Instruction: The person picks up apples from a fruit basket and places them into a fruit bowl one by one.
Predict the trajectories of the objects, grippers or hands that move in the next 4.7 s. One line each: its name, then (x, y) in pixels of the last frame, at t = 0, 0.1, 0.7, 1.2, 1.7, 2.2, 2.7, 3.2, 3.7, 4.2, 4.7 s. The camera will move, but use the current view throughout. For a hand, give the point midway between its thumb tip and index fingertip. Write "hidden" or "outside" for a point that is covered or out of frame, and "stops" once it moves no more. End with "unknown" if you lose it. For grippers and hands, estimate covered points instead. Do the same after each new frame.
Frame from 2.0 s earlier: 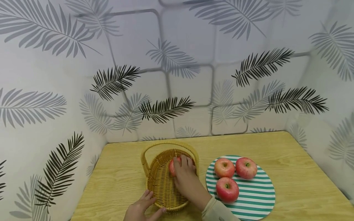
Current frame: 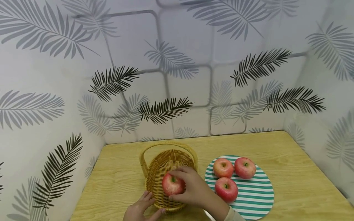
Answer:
red apple: (173, 184) (174, 185) (183, 188) (191, 184) (206, 180) (227, 175) (244, 175) (252, 178) (253, 183) (252, 187) (251, 188)
right hand: (170, 178) (171, 179) (179, 181) (187, 179) (201, 175) (221, 170) (234, 169) (242, 172) (243, 176) (241, 179) (240, 181)

